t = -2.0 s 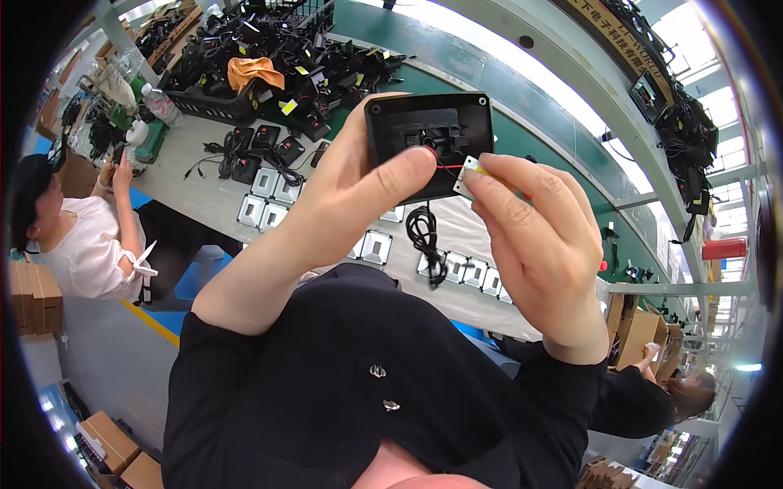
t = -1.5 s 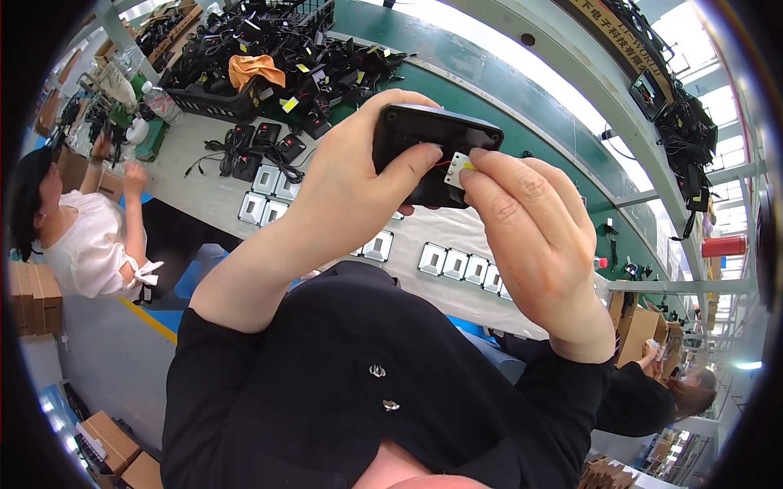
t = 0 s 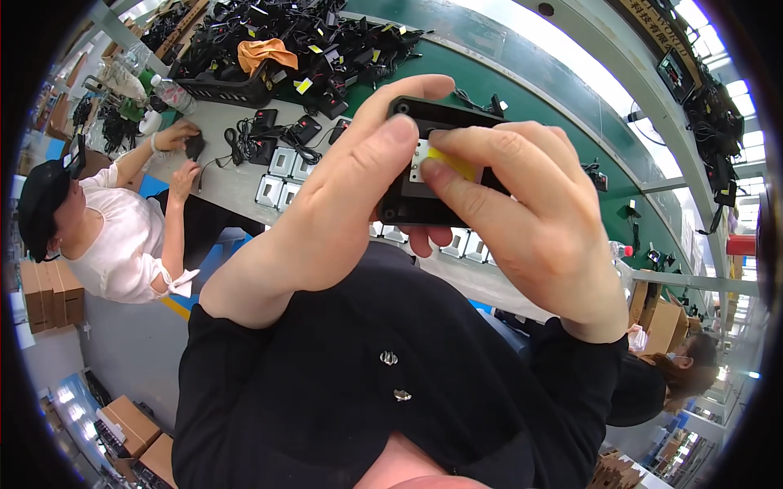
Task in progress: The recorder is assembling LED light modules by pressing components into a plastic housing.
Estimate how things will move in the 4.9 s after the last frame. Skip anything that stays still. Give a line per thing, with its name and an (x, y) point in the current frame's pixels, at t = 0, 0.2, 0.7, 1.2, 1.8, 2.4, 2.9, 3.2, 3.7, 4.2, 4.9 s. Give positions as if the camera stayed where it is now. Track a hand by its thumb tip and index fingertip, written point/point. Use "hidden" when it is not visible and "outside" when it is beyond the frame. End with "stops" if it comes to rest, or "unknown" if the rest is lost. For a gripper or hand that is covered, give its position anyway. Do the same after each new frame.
black plastic lamp housing with wired LED board: (443, 165) (435, 161) (397, 160) (397, 171) (364, 122) outside hidden hidden hidden hidden hidden
black plastic lamp housing with wired LED board: (495, 106) (495, 106) (495, 106) (495, 106) (495, 106) (495, 106) (478, 101) (460, 112) (427, 116) (497, 208) (495, 219)
left hand: (401, 115)/(445, 95) (404, 216)/(439, 99) (385, 175)/(388, 98) (388, 170)/(384, 133) (382, 132)/(328, 89) outside (276, 120)/(281, 114) (321, 129)/(332, 133) (411, 72)/(444, 88) (487, 105)/(530, 126) (491, 175)/(507, 149)
right hand: (459, 200)/(445, 167) (461, 199)/(439, 172) (448, 225)/(440, 159) (407, 170)/(404, 157) (378, 119)/(383, 81) (414, 160)/(418, 138) (457, 119)/(465, 99) (451, 127)/(455, 114) (445, 184)/(431, 168) (512, 150)/(510, 99) (536, 180)/(541, 176)

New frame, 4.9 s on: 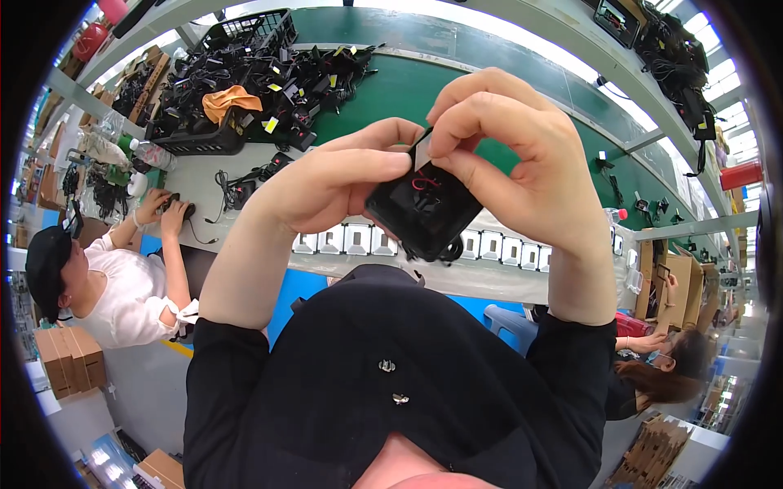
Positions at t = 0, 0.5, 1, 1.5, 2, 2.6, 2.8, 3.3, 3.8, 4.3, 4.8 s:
black plastic lamp housing with wired LED board: (425, 202) (409, 132) (404, 125) (392, 138) (392, 149) (386, 143) (360, 144) (193, 41) hidden hidden hidden
black plastic lamp housing with wired LED board: (475, 107) (475, 107) (475, 107) (475, 107) (475, 107) (475, 107) (475, 107) (475, 107) (445, 107) (399, 89) (430, 98)
left hand: (404, 161)/(436, 136) (411, 137)/(417, 88) (408, 130)/(407, 81) (385, 183)/(396, 85) (382, 187)/(391, 86) (370, 151)/(368, 94) (358, 142)/(354, 102) (208, 41)/(196, 35) (275, 168)/(278, 161) (339, 100)/(348, 88) (414, 121)/(412, 77)
right hand: (452, 152)/(449, 146) (485, 159)/(486, 133) (448, 185)/(458, 154) (399, 180)/(401, 146) (406, 176)/(398, 148) (389, 149)/(389, 117) (371, 150)/(373, 139) (423, 187)/(423, 170) (446, 103)/(455, 99) (420, 95)/(413, 85) (430, 182)/(466, 137)

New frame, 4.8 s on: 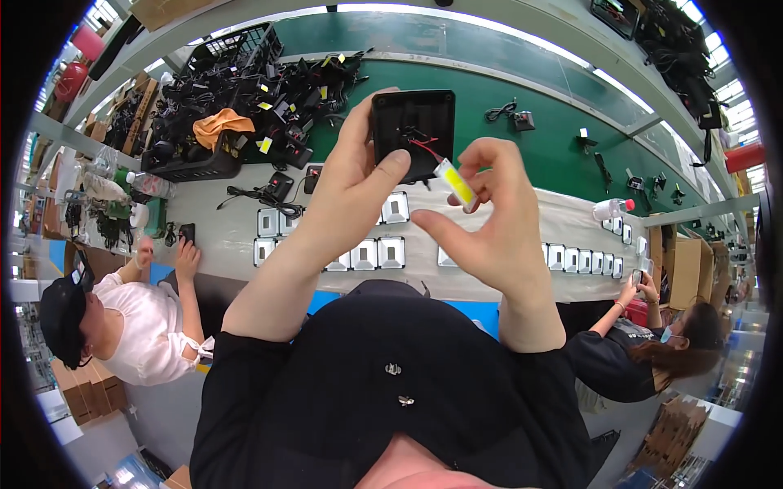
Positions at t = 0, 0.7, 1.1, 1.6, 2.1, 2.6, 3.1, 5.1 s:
black plastic lamp housing with wired LED board: (412, 134) (310, 230) (273, 226) (288, 210) (308, 246) (327, 251) (322, 248) hidden
left hand: (402, 149)/(396, 99) (356, 207)/(348, 164) (323, 229)/(333, 158) (249, 231)/(275, 141) (216, 221)/(319, 158) (201, 303)/(295, 167) (179, 334)/(269, 179) (211, 126)/(207, 114)
right hand: (424, 214)/(458, 162) (419, 212)/(405, 198) (389, 216)/(368, 204) (390, 229)/(382, 219) (348, 255)/(328, 248) (349, 272)/(329, 256) (348, 283)/(313, 266) (410, 175)/(422, 158)

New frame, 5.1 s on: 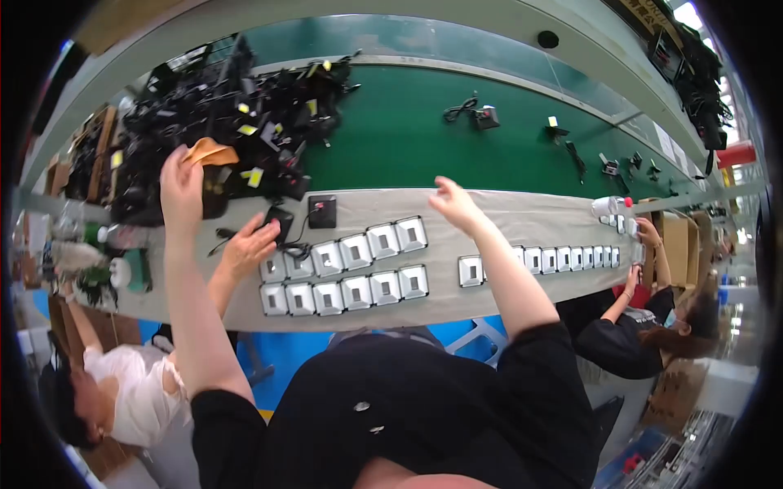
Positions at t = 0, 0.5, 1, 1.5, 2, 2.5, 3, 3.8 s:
black plastic lamp housing with wired LED board: (487, 117) (478, 132) (478, 199) (556, 375) (563, 441) (551, 470) outside outside
left hand: (198, 163)/(191, 147) (304, 294)/(307, 283) (414, 208)/(410, 174) (483, 266)/(487, 236) (482, 316)/(482, 251) (477, 303)/(480, 262) (479, 390)/(488, 296) (487, 364)/(456, 323)
right hand: (430, 200)/(439, 178) (482, 126)/(482, 128) (463, 152)/(443, 145) (549, 265)/(532, 243) (560, 296)/(572, 285) (531, 334)/(538, 339) (505, 349)/(510, 364) (543, 365)/(544, 375)

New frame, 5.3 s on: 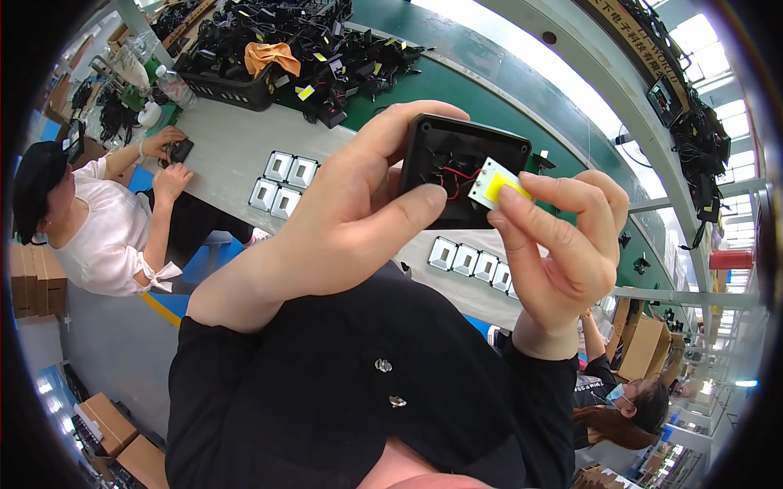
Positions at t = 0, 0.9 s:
left hand: (439, 190)/(458, 116) (415, 221)/(460, 133)
right hand: (492, 220)/(503, 196) (469, 216)/(473, 198)

